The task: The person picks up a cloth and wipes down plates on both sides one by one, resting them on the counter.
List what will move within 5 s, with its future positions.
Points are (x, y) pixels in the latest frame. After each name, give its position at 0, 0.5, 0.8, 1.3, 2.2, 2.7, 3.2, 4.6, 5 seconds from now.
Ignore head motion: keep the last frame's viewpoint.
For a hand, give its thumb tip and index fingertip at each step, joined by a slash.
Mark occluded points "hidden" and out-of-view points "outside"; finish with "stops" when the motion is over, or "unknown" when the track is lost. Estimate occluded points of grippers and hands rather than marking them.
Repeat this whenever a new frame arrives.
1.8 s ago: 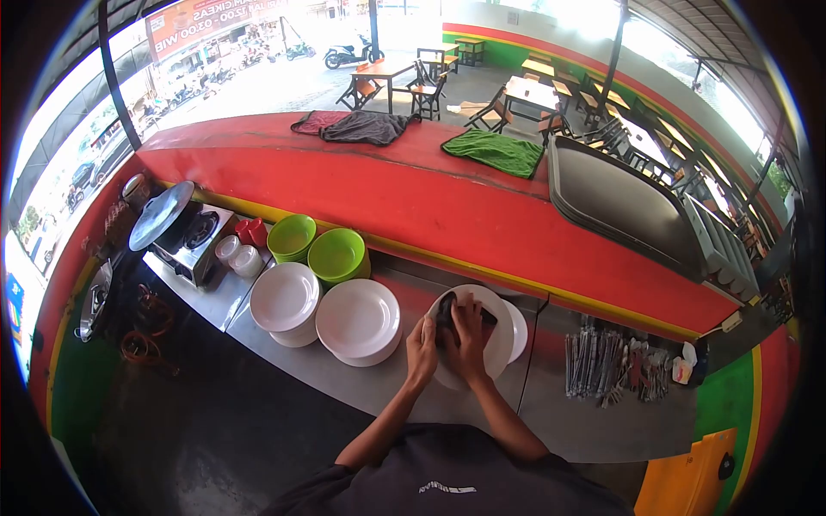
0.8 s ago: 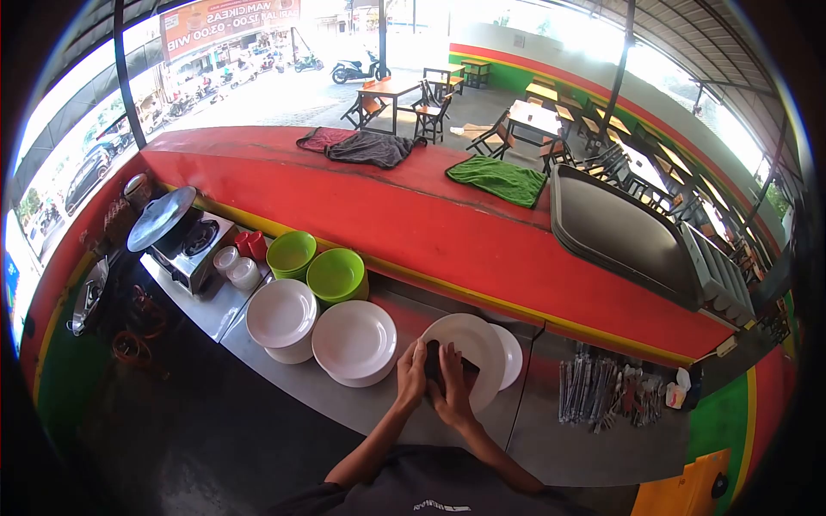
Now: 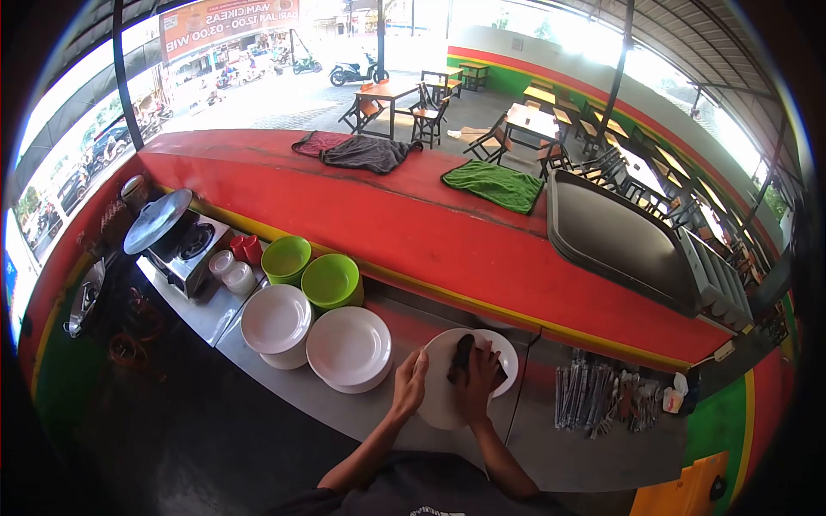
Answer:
dark maroon and black cloth: (472, 360) (454, 376) (460, 358) (474, 343) (455, 379) (467, 364) (477, 367) (481, 374) (463, 383)
white plate: (457, 378) (463, 366) (474, 368) (469, 376) (466, 373) (464, 385) (460, 382) (450, 387) (440, 414)
left hand: (424, 353)/(431, 350) (430, 346)/(437, 339) (435, 344)/(444, 336) (432, 352)/(440, 344) (430, 353)/(439, 347) (437, 358)/(445, 355) (434, 354)/(442, 352) (437, 353)/(439, 357) (459, 379)/(457, 379)
right hand: (461, 371)/(474, 344) (439, 389)/(452, 361) (440, 371)/(455, 342) (459, 352)/(477, 325) (437, 393)/(454, 361) (454, 372)/(466, 344) (463, 378)/(482, 353) (465, 383)/(494, 361) (450, 397)/(466, 368)

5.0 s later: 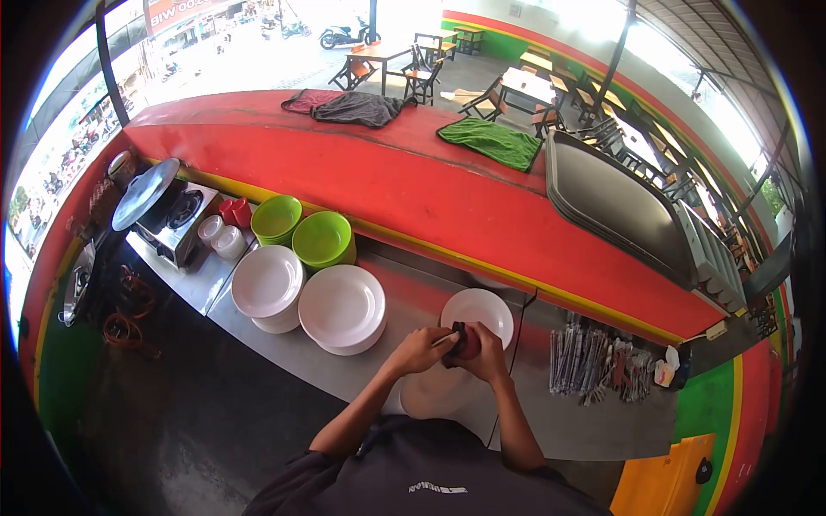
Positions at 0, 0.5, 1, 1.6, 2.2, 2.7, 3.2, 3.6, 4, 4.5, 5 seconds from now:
dark maroon and black cloth: (461, 343) (499, 319) (489, 320) (469, 331) (465, 329) (476, 328) (511, 325) (551, 330) (548, 319) (523, 316) (492, 313)
white plate: (438, 375) (460, 334) (452, 338) (434, 362) (435, 362) (442, 359) (441, 298) (472, 333) (479, 318) (465, 319) (446, 345)
left hand: (456, 338)/(454, 338) (434, 322)/(442, 315) (444, 317)/(441, 310) (450, 343)/(454, 324) (442, 325)/(440, 328) (458, 337)/(455, 325) (392, 281)/(407, 278) (426, 315)/(433, 303) (415, 302)/(430, 305) (427, 305)/(440, 319) (444, 316)/(444, 330)
right hand: (447, 358)/(464, 326) (484, 320)/(500, 309) (473, 324)/(498, 306) (453, 338)/(470, 316) (453, 339)/(470, 315) (463, 338)/(478, 310) (501, 331)/(509, 320) (544, 339)/(527, 304) (551, 319)/(549, 305) (528, 318)/(528, 304) (488, 315)/(498, 298)

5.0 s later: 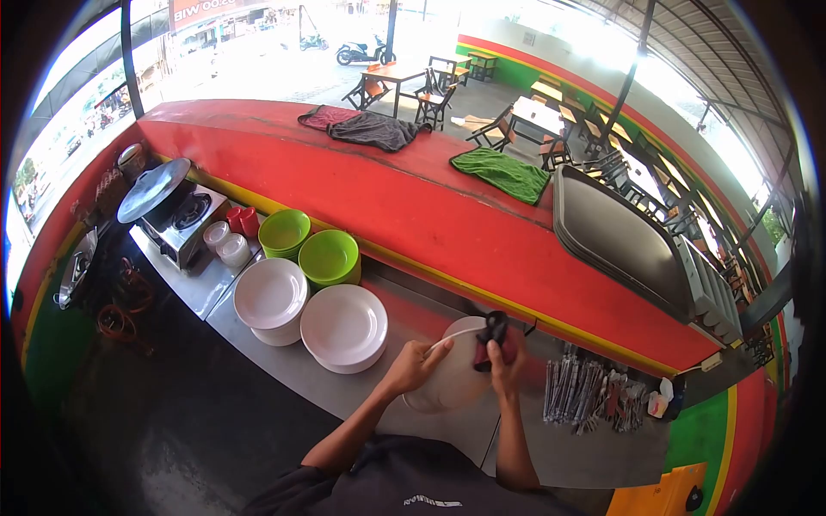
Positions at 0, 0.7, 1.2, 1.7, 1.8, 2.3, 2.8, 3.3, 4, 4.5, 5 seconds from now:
dark maroon and black cloth: (494, 342) (516, 338) (519, 343) (518, 343) (518, 343) (517, 344) (522, 344) (517, 346) (502, 342) (496, 342) (462, 358)
white plate: (448, 370) (461, 359) (465, 357) (464, 358) (463, 358) (463, 357) (473, 343) (462, 346) (453, 363) (456, 351) (435, 322)
left hand: (448, 343)/(446, 356) (441, 341)/(440, 358) (437, 341)/(445, 355) (436, 341)/(444, 355) (436, 340)/(445, 354) (434, 340)/(443, 354) (420, 343)/(422, 371) (411, 338)/(430, 337) (428, 332)/(440, 343) (411, 325)/(430, 341) (376, 321)/(399, 316)
right hand: (490, 343)/(500, 327) (520, 343)/(516, 328) (527, 346)/(520, 330) (525, 345)/(515, 334) (525, 345)/(517, 331) (524, 345)/(517, 330) (528, 353)/(521, 336) (523, 348)/(518, 332) (497, 348)/(506, 329) (485, 353)/(515, 324) (442, 375)/(484, 341)

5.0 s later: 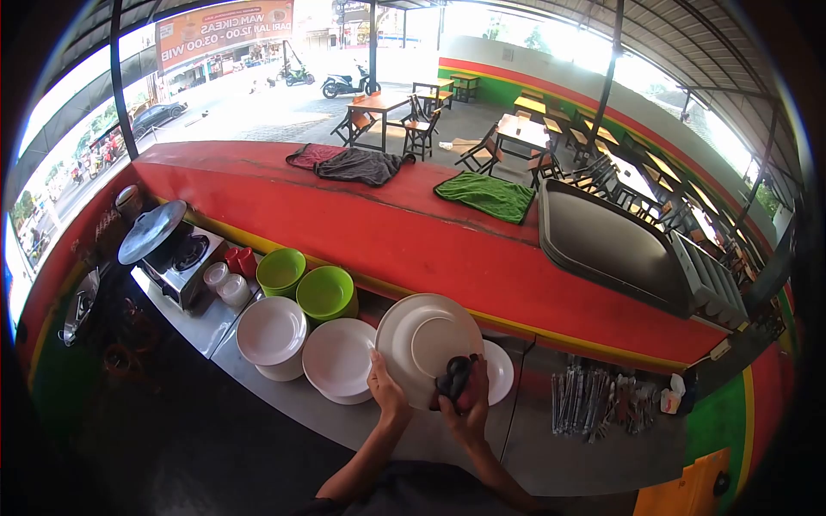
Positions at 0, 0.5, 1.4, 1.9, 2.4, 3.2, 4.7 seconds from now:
dark maroon and black cloth: (458, 381) (443, 391) (502, 374) (502, 380) (521, 376) (516, 370) (510, 358)
white plate: (429, 348) (445, 360) (470, 373) (471, 357) (484, 359) (470, 362) (456, 380)
left hand: (371, 352)/(394, 345) (405, 348)/(427, 347) (441, 368)/(449, 379) (435, 370)/(451, 379) (424, 367)/(414, 336) (422, 371)/(408, 354) (417, 352)/(440, 353)
right hand: (439, 399)/(478, 363) (423, 408)/(445, 371) (514, 360)/(502, 346) (514, 365)/(496, 352) (528, 365)/(517, 353) (518, 364)/(514, 353) (503, 365)/(509, 352)

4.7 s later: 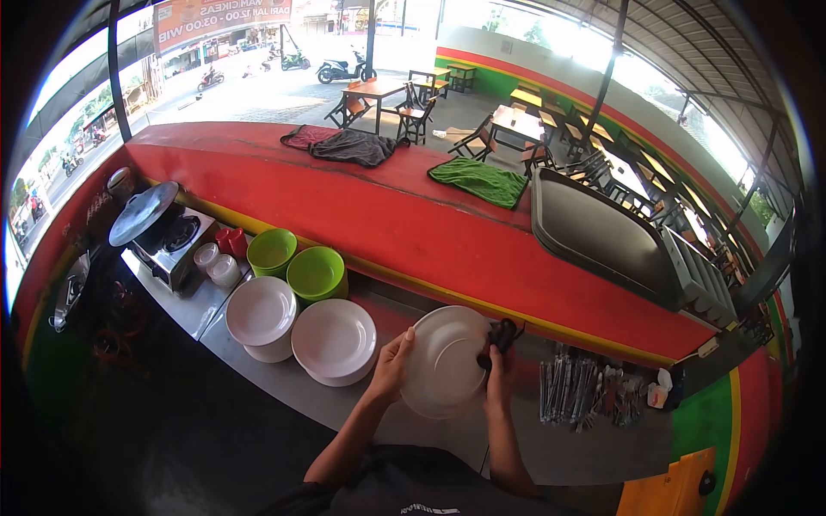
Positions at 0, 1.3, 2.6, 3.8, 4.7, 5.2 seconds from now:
dark maroon and black cloth: (501, 341) (470, 341) (500, 356) (471, 392) (501, 410) (491, 400)
white plate: (447, 361) (438, 357) (473, 376) (412, 397) (452, 389) (459, 370)
left hand: (409, 331)/(431, 333) (409, 335)/(426, 334) (440, 384)/(448, 374) (381, 400)/(380, 389) (427, 391)/(422, 388) (437, 383)/(431, 376)
right hand: (493, 347)/(499, 335) (465, 346)/(472, 335) (524, 362)/(502, 352) (466, 394)/(474, 377) (503, 404)/(505, 397) (497, 391)/(498, 388)

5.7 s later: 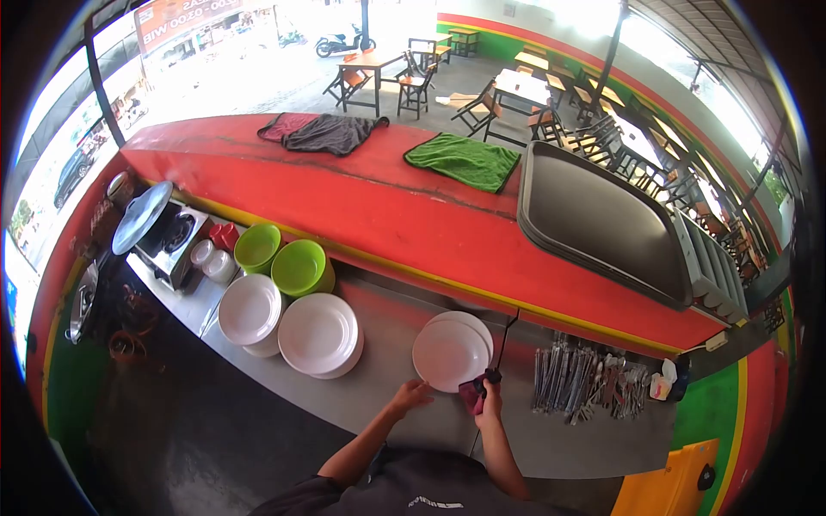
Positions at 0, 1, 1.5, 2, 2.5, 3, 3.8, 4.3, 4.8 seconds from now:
dark maroon and black cloth: (478, 390) (423, 372) (354, 349) (359, 349) (398, 367) (439, 376) (452, 389) (470, 372) (442, 386)
white plate: (318, 333) (318, 333) (319, 334) (316, 340) (350, 352) (424, 399) (442, 380) (469, 394) (451, 361)
left hand: (427, 382)/(427, 384) (309, 369)/(293, 372) (296, 339)/(278, 329) (291, 351)/(274, 339) (318, 356)/(311, 341) (389, 386)/(395, 380) (401, 363)/(414, 369) (439, 372)/(447, 374) (412, 346)/(424, 348)
right hand: (485, 380)/(487, 376) (428, 367)/(438, 355) (358, 349)/(365, 334) (361, 351)/(366, 337) (398, 370)/(404, 357) (431, 387)/(464, 367) (440, 404)/(455, 381) (457, 385)/(475, 364) (436, 408)/(439, 389)

